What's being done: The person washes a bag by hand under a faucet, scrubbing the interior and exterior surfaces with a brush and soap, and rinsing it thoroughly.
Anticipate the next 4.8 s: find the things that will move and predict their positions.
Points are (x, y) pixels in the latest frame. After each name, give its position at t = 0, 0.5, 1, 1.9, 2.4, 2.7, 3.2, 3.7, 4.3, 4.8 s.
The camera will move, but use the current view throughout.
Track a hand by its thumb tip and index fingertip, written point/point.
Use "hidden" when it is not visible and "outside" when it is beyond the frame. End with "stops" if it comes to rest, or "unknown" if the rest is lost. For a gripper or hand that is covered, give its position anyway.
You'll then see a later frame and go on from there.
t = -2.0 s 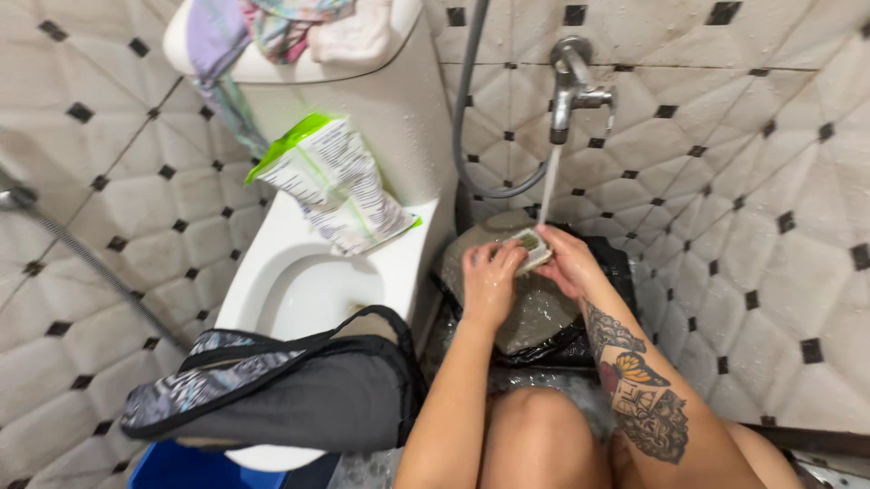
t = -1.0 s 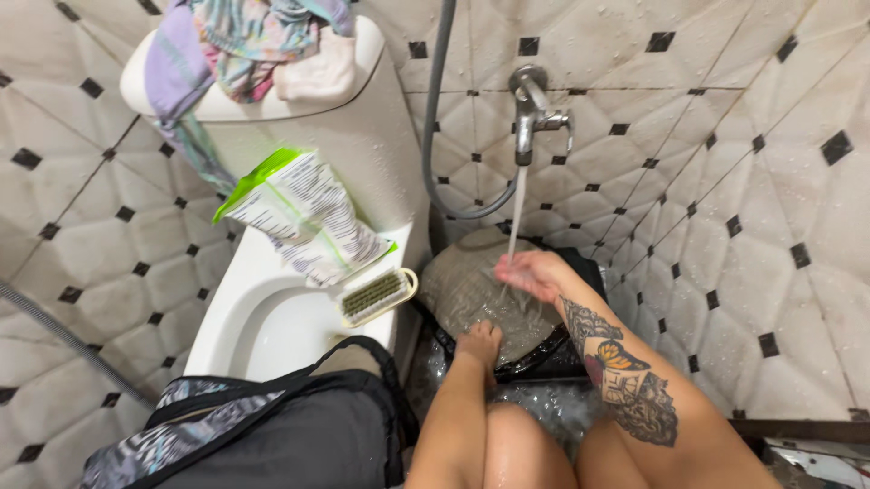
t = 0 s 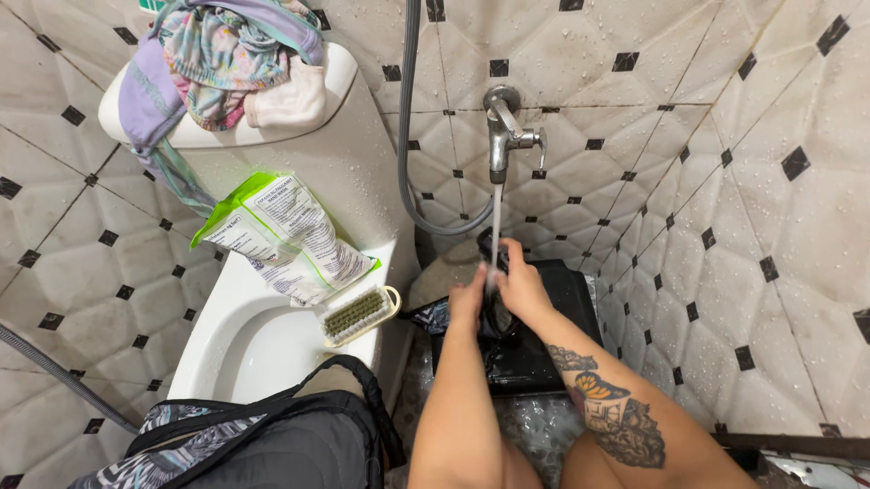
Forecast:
small patterned bag with beige lining: (469, 292) (464, 292) (464, 286) (509, 284) (509, 281) (497, 297) (496, 297) (490, 275) stops
left hand: (480, 271)/(464, 276) (481, 261)/(478, 257) (476, 266)/(472, 269) (429, 266)/(459, 255) (469, 259)/(448, 253) (493, 264)/(477, 276) (478, 265)/(480, 263) (482, 260)/(488, 258) (491, 270)/(491, 278) (482, 262)/(485, 275)
right hand: (494, 273)/(497, 245) (500, 282)/(491, 267) (488, 320)/(488, 274) (543, 286)/(552, 242) (488, 286)/(502, 255) (498, 270)/(502, 273) (501, 273)/(513, 262) (492, 268)/(493, 249) (499, 270)/(501, 260) (491, 270)/(495, 254)

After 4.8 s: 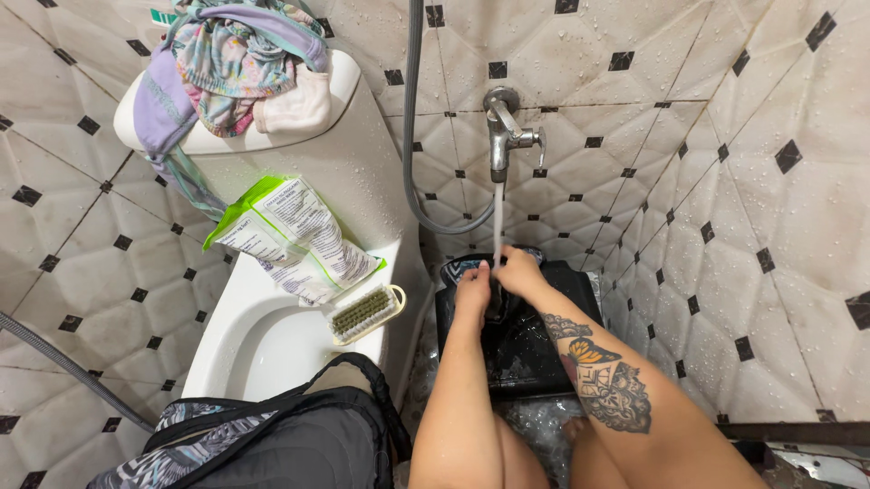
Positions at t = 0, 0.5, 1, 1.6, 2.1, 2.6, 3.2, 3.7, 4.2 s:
small patterned bag with beige lining: (493, 278) (474, 285) (494, 280) (488, 284) (485, 276) (489, 247) (492, 287) (460, 250) (500, 289)
left hand: (483, 261)/(487, 274) (503, 268)/(500, 269) (501, 270)/(499, 282) (474, 267)/(456, 256) (486, 263)/(480, 245) (464, 235)/(456, 232) (459, 235)/(448, 243) (430, 240)/(411, 246) (443, 277)/(444, 276)
right hand: (492, 268)/(496, 253) (494, 246)/(488, 251) (503, 270)/(509, 258) (496, 255)/(498, 253) (488, 257)/(483, 246) (455, 303)/(473, 273) (498, 279)/(497, 267) (494, 233)/(481, 236) (527, 250)/(525, 248)

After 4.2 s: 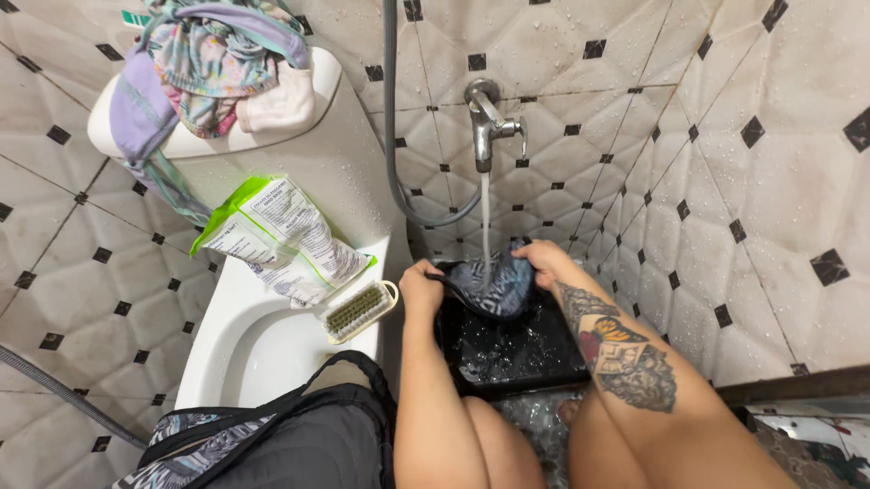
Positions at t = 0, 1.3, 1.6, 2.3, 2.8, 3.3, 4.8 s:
small patterned bag with beige lining: (489, 284) (477, 284) (473, 276) (482, 288) (490, 271) (483, 276) (473, 252)
left hand: (434, 275)/(435, 274) (454, 265)/(458, 263) (459, 257)/(466, 255) (480, 250)/(481, 246) (476, 247)/(475, 251) (466, 254)/(465, 262) (455, 239)/(457, 237)
right hand: (514, 245)/(512, 243) (497, 261)/(505, 238) (483, 250)/(494, 245) (483, 257)/(479, 239) (490, 243)/(497, 239) (486, 253)/(490, 256) (476, 230)/(487, 228)

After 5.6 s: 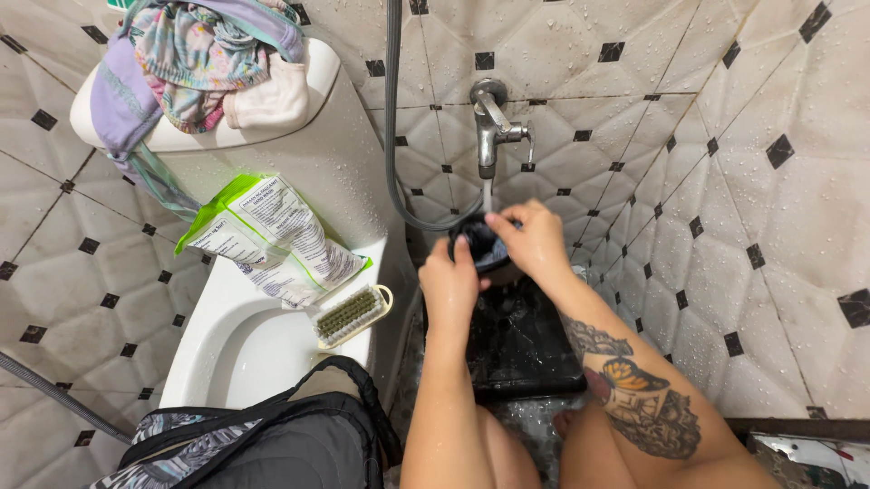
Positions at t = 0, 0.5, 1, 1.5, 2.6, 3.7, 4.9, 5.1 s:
small patterned bag with beige lining: (485, 249) (487, 268) (488, 267) (489, 275) (488, 249) (493, 288) (498, 299) (497, 299)
left hand: (464, 242)/(464, 245) (468, 266)/(469, 262) (477, 275)/(474, 246) (473, 277)/(473, 270) (460, 246)/(460, 231) (458, 285)/(468, 295) (490, 255)/(479, 238) (482, 261)/(472, 252)
right hand: (490, 219)/(502, 215) (492, 245)/(502, 252) (488, 236)/(498, 238) (488, 256)/(499, 255) (491, 217)/(500, 215) (489, 231)/(493, 238) (495, 248)/(505, 243) (489, 251)/(497, 251)

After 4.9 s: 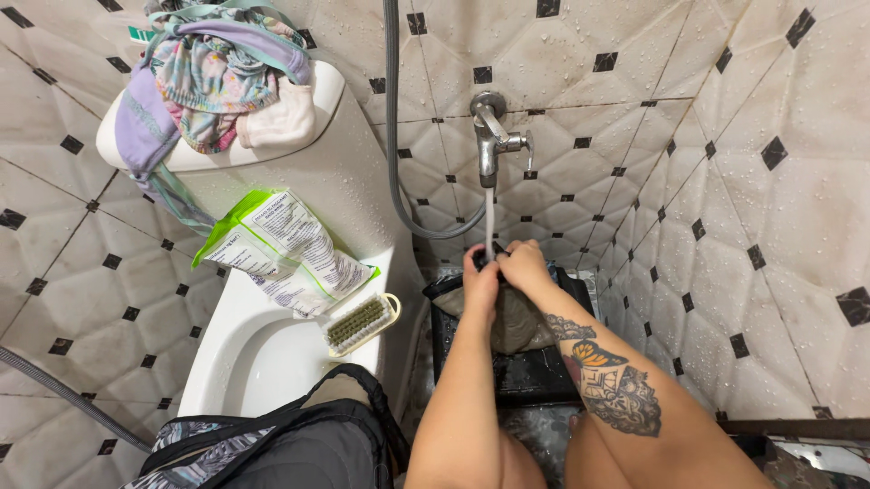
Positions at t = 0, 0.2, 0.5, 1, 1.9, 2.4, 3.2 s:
small patterned bag with beige lining: (503, 306) (502, 305) (503, 305) (509, 302) (511, 305) (492, 284) (510, 259)
left hand: (494, 262)/(483, 245) (486, 267)/(477, 258) (480, 262)/(482, 259) (465, 258)/(474, 262) (524, 151)/(516, 120) (482, 283)/(424, 248) (459, 238)/(450, 227)
right hand: (499, 254)/(509, 249) (493, 257)/(501, 257) (496, 255)/(504, 258) (497, 260)/(503, 259) (493, 258)/(500, 253) (490, 240)/(491, 238) (581, 223)/(555, 249)

